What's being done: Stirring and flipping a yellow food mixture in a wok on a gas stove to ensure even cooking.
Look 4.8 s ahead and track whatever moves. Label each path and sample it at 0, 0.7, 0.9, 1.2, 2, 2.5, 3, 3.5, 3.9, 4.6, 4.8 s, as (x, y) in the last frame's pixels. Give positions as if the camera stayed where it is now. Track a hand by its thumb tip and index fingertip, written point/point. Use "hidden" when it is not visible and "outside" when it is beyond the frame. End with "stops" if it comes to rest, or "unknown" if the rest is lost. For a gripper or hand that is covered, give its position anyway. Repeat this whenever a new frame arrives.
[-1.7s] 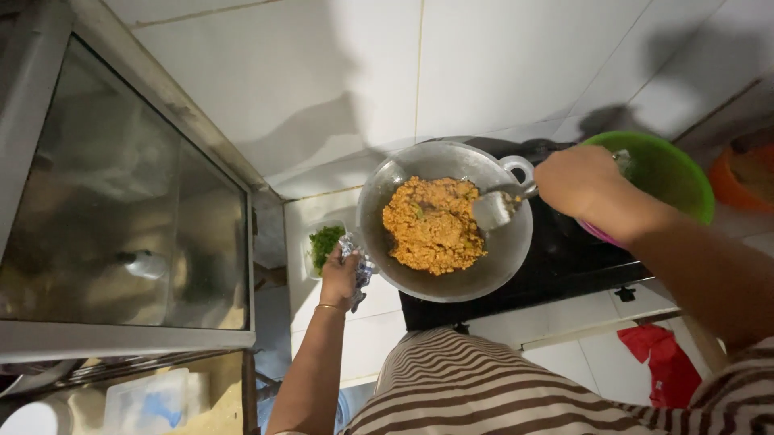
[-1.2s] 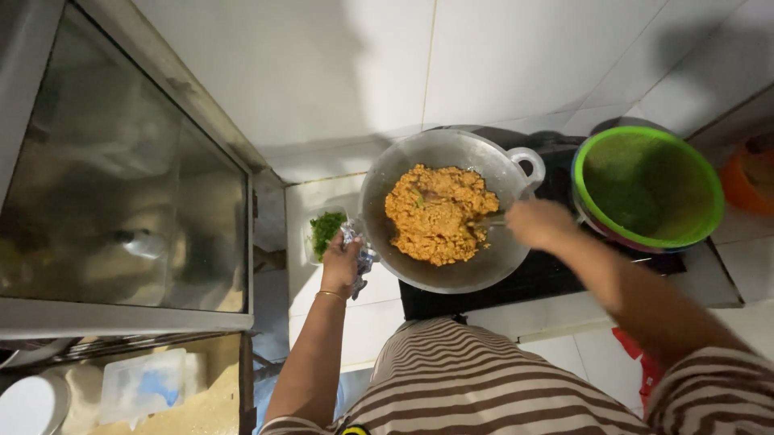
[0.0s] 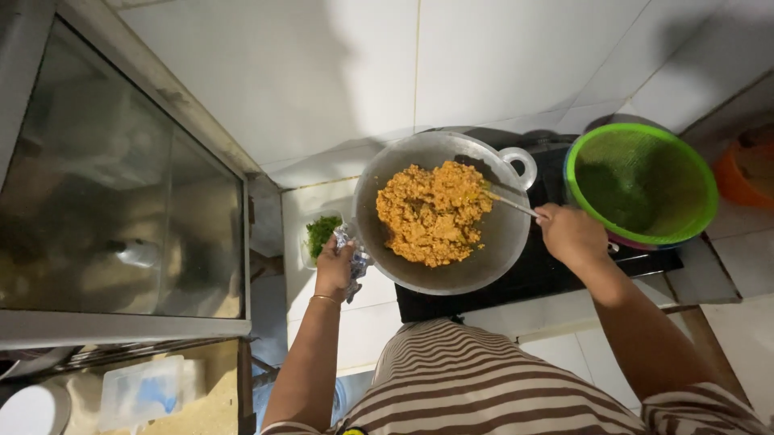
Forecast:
long metal spatula: (513, 204) (508, 191) (496, 199) (478, 231) (507, 223) (515, 211) (528, 220) (515, 237) (512, 245) (489, 247) (475, 244)
right hand: (541, 218)/(535, 213) (539, 214)/(530, 202) (535, 228)/(523, 215) (510, 260)/(494, 243) (553, 242)/(530, 232) (556, 237)/(534, 224) (577, 247)/(552, 234) (573, 258)/(549, 246) (559, 262)/(536, 257) (538, 260)/(518, 254) (512, 262)/(494, 255)

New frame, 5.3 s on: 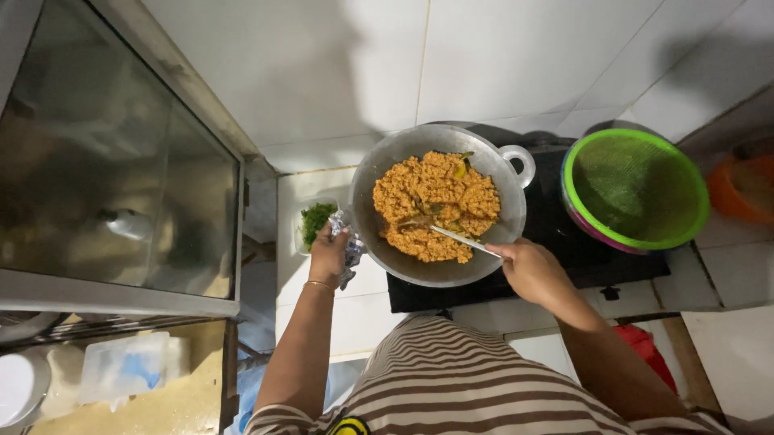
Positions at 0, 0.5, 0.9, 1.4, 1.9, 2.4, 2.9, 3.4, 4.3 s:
long metal spatula: (461, 239) (477, 235) (435, 229) (455, 214) (495, 237) (473, 226) (538, 242) (523, 258) (510, 244)
right hand: (505, 261)/(484, 249) (524, 250)/(504, 244) (474, 251)/(454, 240) (485, 239)/(474, 237) (545, 259)/(525, 250) (510, 251)/(492, 241) (602, 255)/(570, 247) (573, 272)/(553, 263) (554, 273)/(538, 257)

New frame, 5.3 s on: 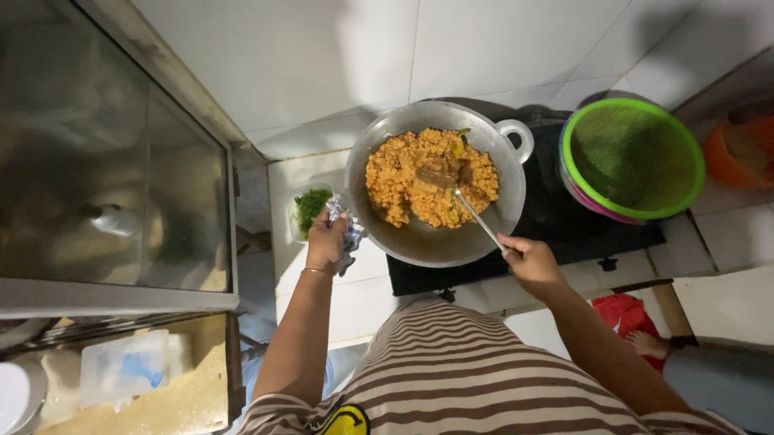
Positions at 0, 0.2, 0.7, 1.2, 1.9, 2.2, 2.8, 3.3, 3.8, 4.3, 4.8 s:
long metal spatula: (475, 216) (488, 213) (456, 246) (456, 208) (501, 155) (480, 176) (485, 191) (513, 155) (469, 193) (494, 194) (489, 131)
right hand: (505, 253)/(495, 238) (521, 258)/(510, 241) (499, 270)/(480, 258) (485, 244)/(473, 228) (528, 188)/(519, 177) (509, 202)/(504, 203) (526, 213)/(510, 205) (546, 180)/(534, 170) (491, 205)/(480, 197) (530, 211)/(515, 200) (528, 136)/(522, 142)

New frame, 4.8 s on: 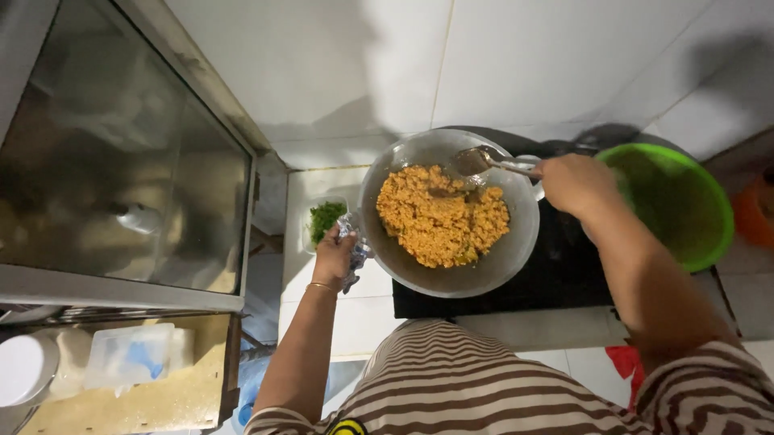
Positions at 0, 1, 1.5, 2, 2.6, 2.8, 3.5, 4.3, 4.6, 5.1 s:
long metal spatula: (507, 166) (500, 166) (467, 119) (414, 150) (507, 141) (519, 151) (504, 197) (501, 208) (509, 206) (540, 192)
right hand: (546, 176)/(540, 180) (549, 165)/(520, 156) (495, 107)/(489, 114) (418, 142)/(420, 147) (558, 128)/(534, 122) (565, 134)/(562, 151) (534, 191)/(541, 201) (531, 222)/(526, 216) (539, 219)/(533, 215) (594, 192)/(589, 209)

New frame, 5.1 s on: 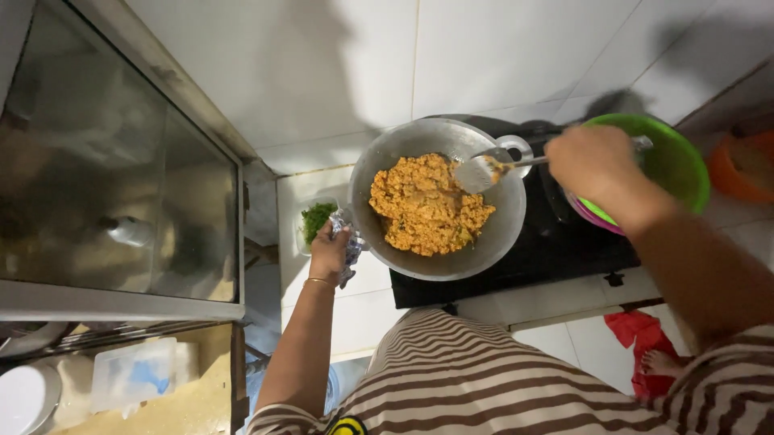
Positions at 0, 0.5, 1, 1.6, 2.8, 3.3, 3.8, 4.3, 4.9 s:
long metal spatula: (521, 163) (507, 188) (461, 203) (480, 202) (529, 192) (475, 207) (465, 205) (490, 205) (521, 210)
right hand: (572, 156)/(570, 175) (525, 161)/(529, 165) (477, 207)/(475, 206) (509, 209)/(504, 208) (586, 163)/(584, 186) (502, 207)/(505, 222) (485, 212)/(482, 212) (526, 222)/(523, 221) (543, 193)/(557, 198)

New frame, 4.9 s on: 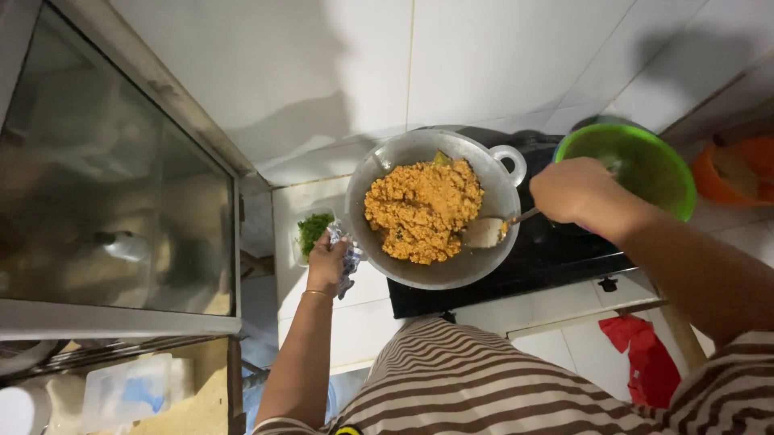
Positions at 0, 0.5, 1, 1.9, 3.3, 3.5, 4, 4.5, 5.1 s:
long metal spatula: (518, 219) (450, 225) (467, 217) (451, 219) (452, 231) (447, 224) (475, 219) (507, 229) (454, 238)
right hand: (538, 202)/(552, 207) (470, 229)/(474, 246) (500, 227)/(499, 226) (483, 233)/(490, 242) (469, 235)/(479, 252) (466, 231)/(464, 237) (507, 236)/(508, 237) (552, 226)/(553, 233) (474, 242)/(484, 253)

